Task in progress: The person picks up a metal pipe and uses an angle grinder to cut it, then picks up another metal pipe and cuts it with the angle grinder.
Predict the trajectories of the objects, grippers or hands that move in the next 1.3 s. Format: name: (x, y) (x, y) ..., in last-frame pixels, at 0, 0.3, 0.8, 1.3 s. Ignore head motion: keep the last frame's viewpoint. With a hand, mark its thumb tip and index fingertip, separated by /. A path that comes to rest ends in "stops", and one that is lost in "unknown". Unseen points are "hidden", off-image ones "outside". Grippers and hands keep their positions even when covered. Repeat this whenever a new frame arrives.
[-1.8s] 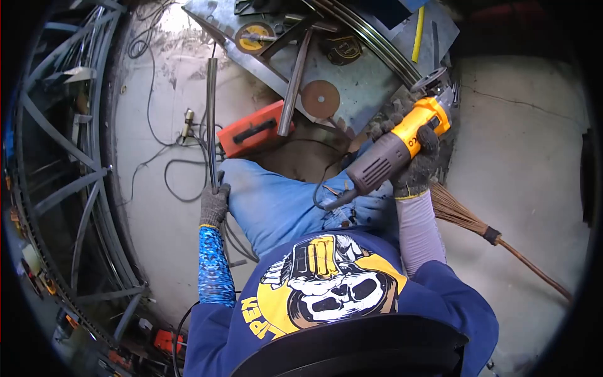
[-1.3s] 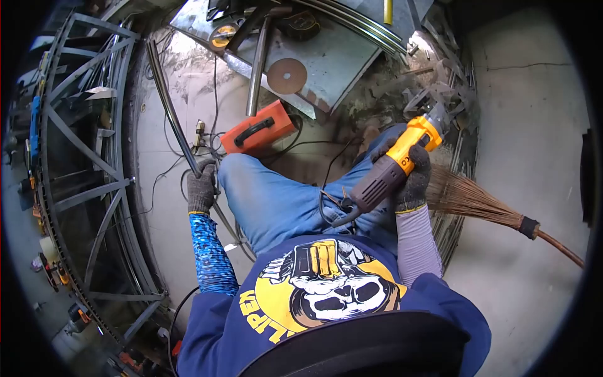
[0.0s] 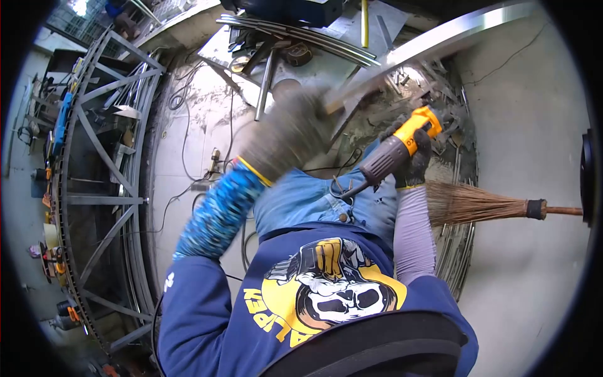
yellow angle grinder: (399, 145) (357, 130) (332, 141) (348, 143)
steel pipe with flat end bracket: (349, 94) (352, 176) (342, 190) (346, 194)
left hand: (336, 115)/(333, 95) (346, 198)/(324, 147) (332, 203)/(314, 155) (344, 206)/(331, 157)
right hand: (422, 135)/(406, 120) (368, 130)/(349, 114) (345, 135)/(329, 127) (367, 134)/(353, 128)

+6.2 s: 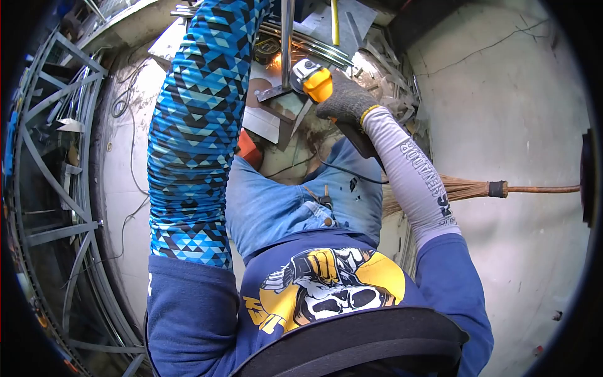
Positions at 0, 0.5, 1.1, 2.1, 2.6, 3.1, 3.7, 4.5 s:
yellow angle grinder: hidden hidden (324, 97) (339, 98) (346, 98) (342, 89) (344, 92) (335, 91)
steel pipe with flat end bracket: hidden hidden (299, 14) (284, 23) (276, 27) (274, 28) (270, 38) (277, 28)

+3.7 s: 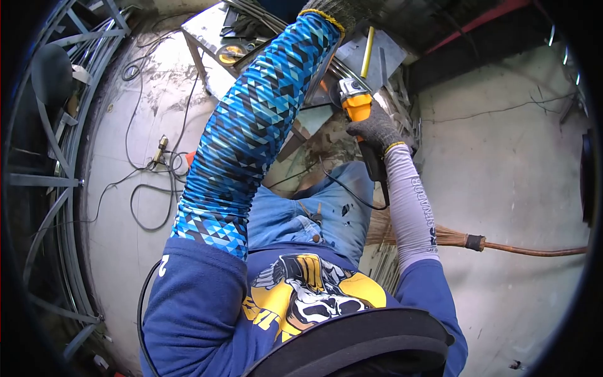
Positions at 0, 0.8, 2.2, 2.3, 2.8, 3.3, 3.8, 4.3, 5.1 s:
yellow angle grinder: (362, 121) (354, 118) (350, 118) (353, 118) (347, 123) (349, 130) (348, 127) (342, 121) (344, 120)
steel pipe with flat end bracket: (327, 58) (337, 51) (343, 41) (343, 42) (342, 43) (337, 43) (335, 45) (336, 52) (330, 52)
right hand: (348, 129)/(362, 102) (345, 128)/(359, 102) (339, 128)/(348, 107) (341, 126)/(352, 108) (334, 134)/(346, 113) (335, 137)/(343, 116) (334, 133)/(343, 115) (333, 132)/(346, 111) (330, 130)/(343, 107)

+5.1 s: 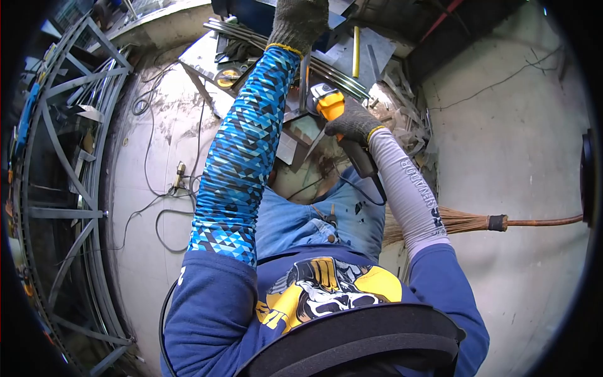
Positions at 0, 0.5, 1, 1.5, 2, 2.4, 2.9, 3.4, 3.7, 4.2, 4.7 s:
yellow angle grinder: (339, 121) (354, 112) (356, 110) (344, 114) (354, 112) (364, 112) (354, 114) (344, 128) (355, 137) (346, 142) (341, 147)
steel pipe with flat end bracket: (305, 60) (306, 65) (303, 71) (303, 73) (302, 76) (301, 69) (302, 68) (304, 63) (299, 64) (293, 63) (284, 55)
left hand: outside outside outside outside outside/(325, 3) outside/(321, 1) outside outside outside outside outside/(264, 3)
right hand: (326, 133)/(337, 108) (344, 125)/(356, 104) (346, 126)/(355, 104) (338, 128)/(346, 101) (343, 126)/(350, 101) (354, 125)/(361, 105) (343, 127)/(352, 104) (332, 140)/(341, 116) (341, 149)/(353, 127) (334, 151)/(351, 127) (326, 158)/(339, 138)

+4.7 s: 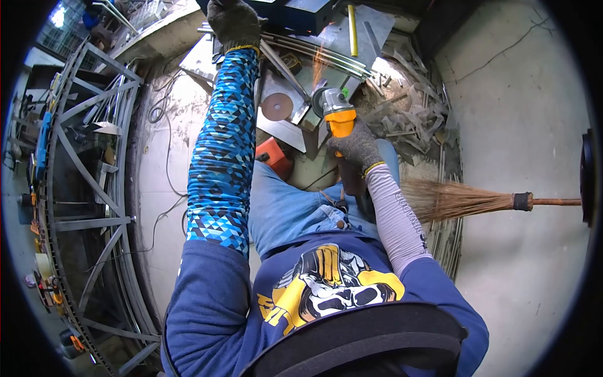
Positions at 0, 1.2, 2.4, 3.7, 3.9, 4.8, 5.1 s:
yellow angle grinder: (343, 130) (341, 134) (369, 135) (360, 121) (355, 117) (342, 115) (341, 117)
steel pipe with flat end bracket: (264, 47) (260, 46) (205, 49) (190, 168) (198, 182) (203, 202) (198, 205)
left hand: outside/(235, 2) outside (186, 28)/(204, 33) (159, 171)/(184, 178) (172, 180)/(194, 190) (185, 190)/(209, 197) (182, 193)/(208, 199)
right hand: (327, 143)/(342, 120) (328, 145)/(343, 118) (352, 149)/(360, 127) (346, 135)/(359, 109) (342, 132)/(354, 104) (332, 133)/(343, 101) (333, 133)/(342, 102)

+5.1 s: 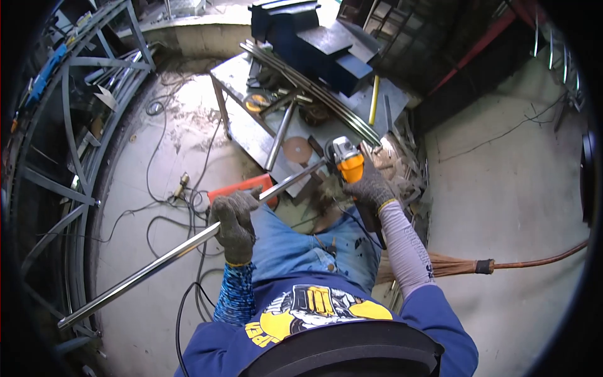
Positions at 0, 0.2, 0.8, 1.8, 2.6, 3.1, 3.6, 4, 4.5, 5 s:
yellow angle grinder: (354, 175) (354, 175) (351, 176) (356, 178) (355, 176) (371, 182) (354, 172) (352, 168) stops
steel pipe with flat end bracket: (228, 221) (228, 223) (231, 230) (265, 239) (259, 241) (275, 233) (306, 239) (295, 240) (262, 251) (257, 250)
left hand: (217, 204)/(238, 217) (219, 204)/(239, 217) (225, 214)/(244, 224) (272, 223)/(277, 226) (268, 219)/(275, 224) (292, 205)/(292, 211) (332, 205)/(327, 214) (323, 210)/(319, 216) (284, 229)/(286, 233) (277, 227)/(280, 232)
right hand: (345, 187)/(358, 163) (346, 191)/(360, 167) (343, 191)/(359, 167) (347, 187)/(361, 166) (345, 188)/(359, 164) (358, 190)/(369, 172) (347, 185)/(360, 162) (342, 180)/(356, 156) stops

